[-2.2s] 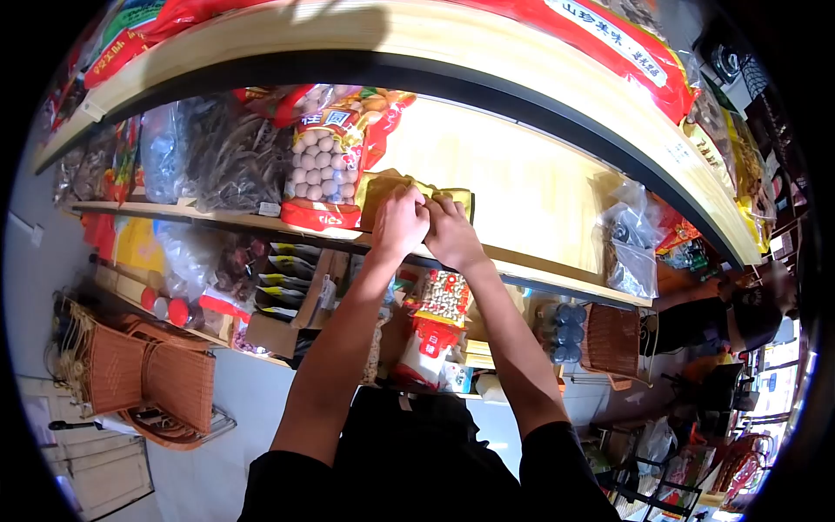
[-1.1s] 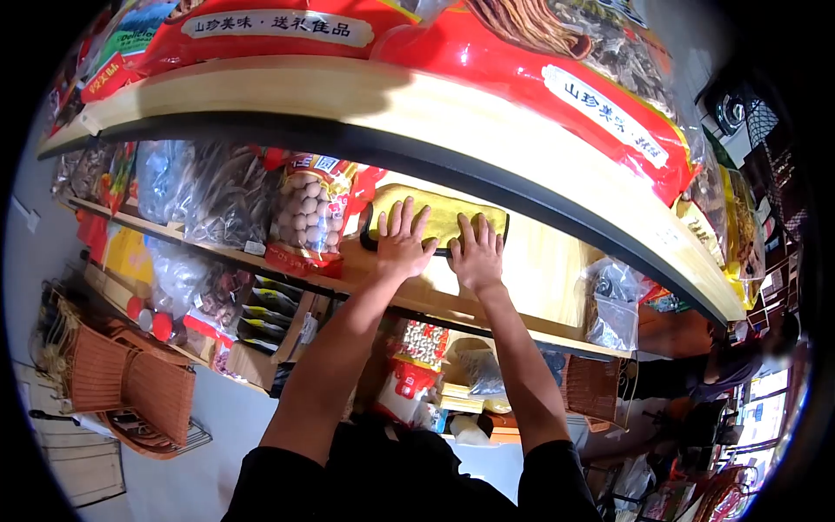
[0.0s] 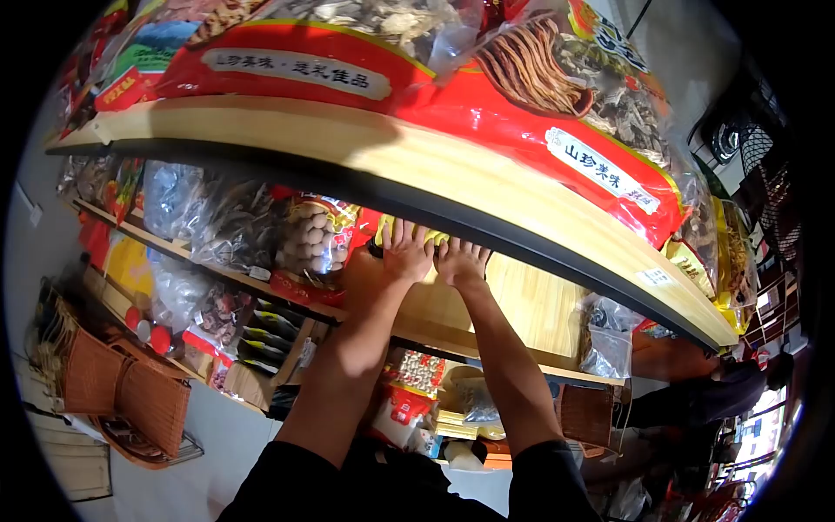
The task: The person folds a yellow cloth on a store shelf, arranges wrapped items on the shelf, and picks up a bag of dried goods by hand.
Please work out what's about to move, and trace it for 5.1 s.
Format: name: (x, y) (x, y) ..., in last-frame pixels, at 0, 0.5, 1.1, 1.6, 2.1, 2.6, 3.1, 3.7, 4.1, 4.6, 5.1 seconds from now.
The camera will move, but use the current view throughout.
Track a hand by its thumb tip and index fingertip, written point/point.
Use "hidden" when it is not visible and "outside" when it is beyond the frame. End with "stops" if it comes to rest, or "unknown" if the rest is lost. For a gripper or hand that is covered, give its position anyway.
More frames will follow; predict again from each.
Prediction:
yellow cloth with dark trim: (434, 238) (424, 264) (426, 288) (427, 293) (463, 317) (477, 334) (513, 341) (512, 347) (479, 348) (410, 342) (413, 340)
left hand: (431, 241)/(423, 218) (417, 286)/(403, 253) (409, 302)/(405, 271) (405, 305)/(404, 273) (427, 320)/(430, 312) (458, 325)/(442, 328) (511, 356)/(496, 346) (501, 353)/(493, 338) (462, 349)/(464, 336) (391, 332)/(387, 322) (386, 337)/(394, 322)
right hand: (435, 242)/(453, 221) (429, 291)/(442, 260) (443, 323)/(447, 291) (454, 330)/(455, 317) (499, 341)/(502, 334) (511, 343)/(514, 344) (542, 346)/(541, 351) (555, 345)/(549, 346) (519, 374)/(519, 355) (439, 354)/(443, 332) (447, 356)/(453, 334)

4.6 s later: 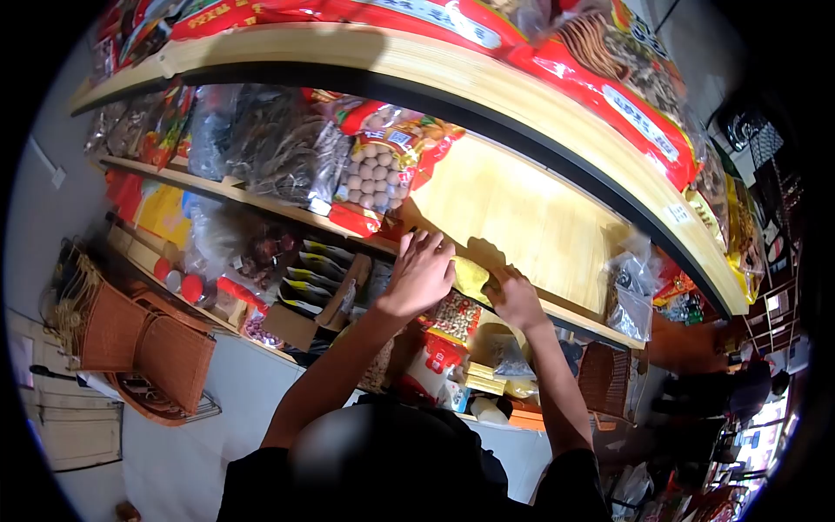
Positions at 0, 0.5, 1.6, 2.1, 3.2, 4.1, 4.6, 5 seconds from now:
yellow cloth with dark trim: (465, 274) (464, 276) (566, 315) (558, 309) (481, 281) (515, 294) (514, 295) (528, 302)
left hand: (451, 260)/(448, 251) (439, 271)/(448, 257) (546, 315)/(553, 297) (543, 313)/(551, 298) (456, 278)/(464, 262) (486, 293)/(496, 276) outside unknown
right hand: (488, 290)/(491, 270) (493, 295)/(500, 274) (581, 323)/(586, 308) (569, 320)/(577, 307) (501, 298)/(513, 283) (530, 313)/(542, 283) (532, 313)/(544, 285) unknown

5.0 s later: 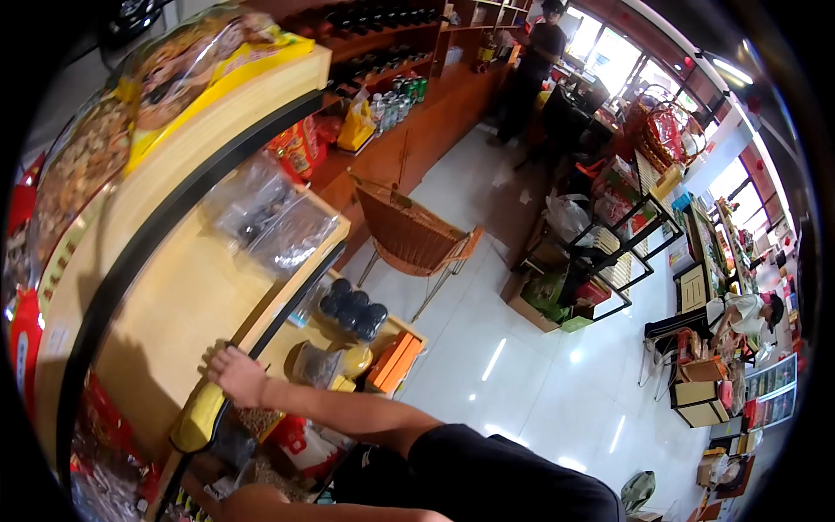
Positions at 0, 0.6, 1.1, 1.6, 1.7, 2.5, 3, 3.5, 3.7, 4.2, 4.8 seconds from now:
yellow cloth with dark trim: (213, 396) (234, 368) (194, 346) (180, 314) (176, 308) (176, 301) (182, 300) (195, 316) stops

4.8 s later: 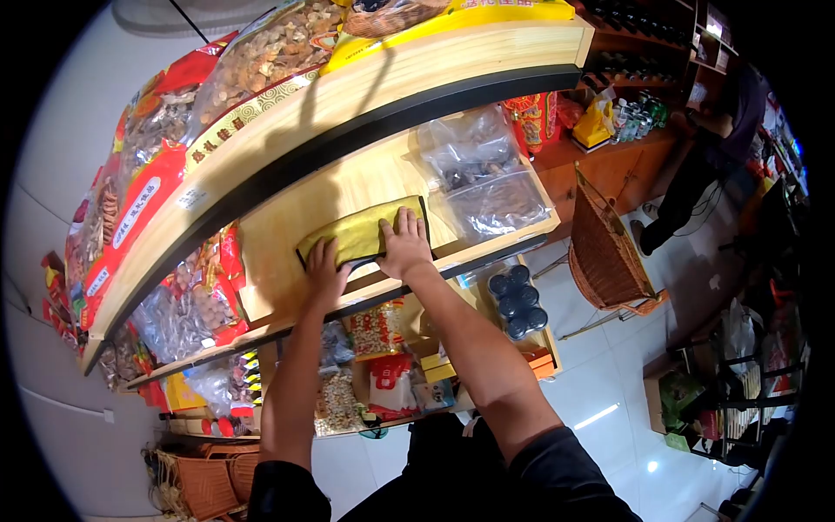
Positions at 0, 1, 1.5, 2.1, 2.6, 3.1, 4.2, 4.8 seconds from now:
yellow cloth with dark trim: (361, 232) (354, 253) (357, 253) (359, 258) (354, 255) (348, 243) hidden (286, 252)
left hand: (348, 265)/(334, 237) (317, 282)/(319, 282) (317, 278)/(319, 281) (311, 273)/(313, 279) (315, 270)/(304, 247) (333, 259)/(320, 237) (293, 236)/(288, 232) (281, 263)/(267, 247)
right hand: (381, 258)/(386, 218) (414, 242)/(402, 240) (417, 233)/(409, 227) (413, 248)/(406, 251) (393, 245)/(391, 240) (366, 257)/(367, 227) (307, 237)/(309, 220) (306, 267)/(303, 241)

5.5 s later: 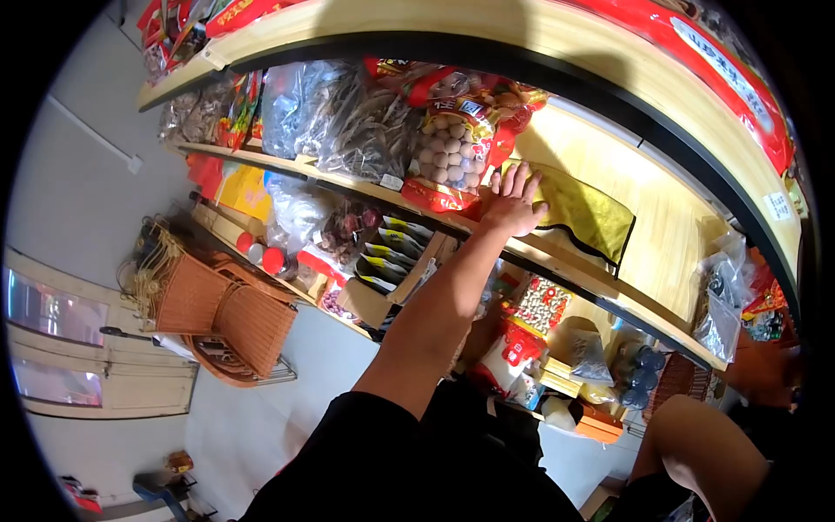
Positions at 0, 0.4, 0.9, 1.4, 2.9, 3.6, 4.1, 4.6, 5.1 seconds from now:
yellow cloth with dark trim: (578, 211) (580, 210) (581, 210) (573, 207) (568, 161) (573, 171) (565, 166) (566, 187) (572, 210)
left hand: (546, 205)/(534, 172) (543, 207)/(532, 172) (546, 205)/(534, 170) (548, 203)/(536, 169) (556, 180)/(540, 147) (568, 165)/(560, 138) (550, 192)/(542, 158) (543, 221)/(538, 179) (541, 226)/(545, 195)
right hand: (635, 434)/(632, 433) (630, 438)/(626, 438) (601, 432)/(596, 428) (572, 414)/(565, 405) (581, 171)/(596, 150) (568, 163)/(569, 156) (573, 170)/(592, 153) (579, 196)/(597, 177) (587, 224)/(604, 199)

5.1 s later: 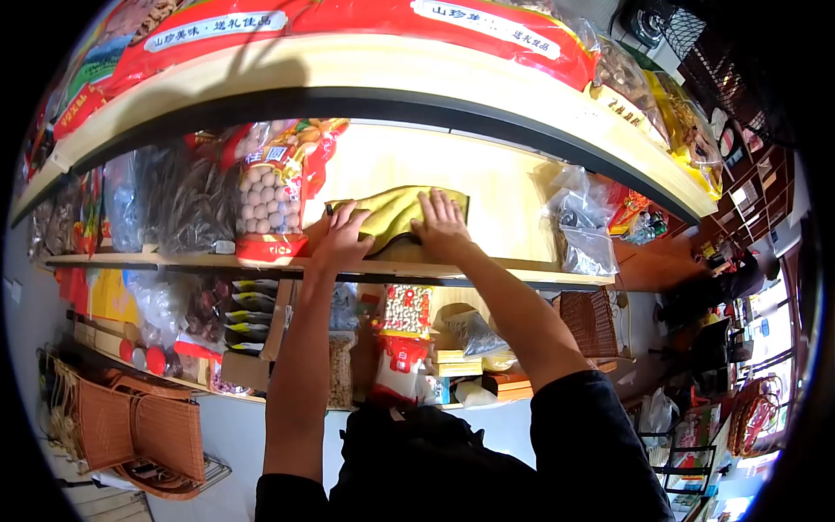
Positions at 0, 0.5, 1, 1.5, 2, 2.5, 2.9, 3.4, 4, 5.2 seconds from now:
yellow cloth with dark trim: (395, 213) (415, 221) (415, 222) (414, 216) (414, 217) (424, 215) (421, 217) (424, 216) (432, 218) (456, 226)
left hand: (369, 238)/(365, 209) (371, 242)/(378, 227) (368, 236)/(371, 230) (363, 239)/(361, 213) (364, 237)/(355, 202) (366, 234)/(356, 204) (356, 227)/(353, 208) (359, 228)/(358, 228) (357, 230)/(358, 228) (347, 225)/(345, 229)
right hand: (414, 219)/(424, 191) (447, 225)/(457, 198) (448, 224)/(458, 196) (451, 224)/(461, 196) (472, 246)/(467, 220) (485, 236)/(488, 213) (475, 251)/(478, 229) (482, 235)/(484, 223) (487, 237)/(487, 222) (493, 236)/(491, 231)

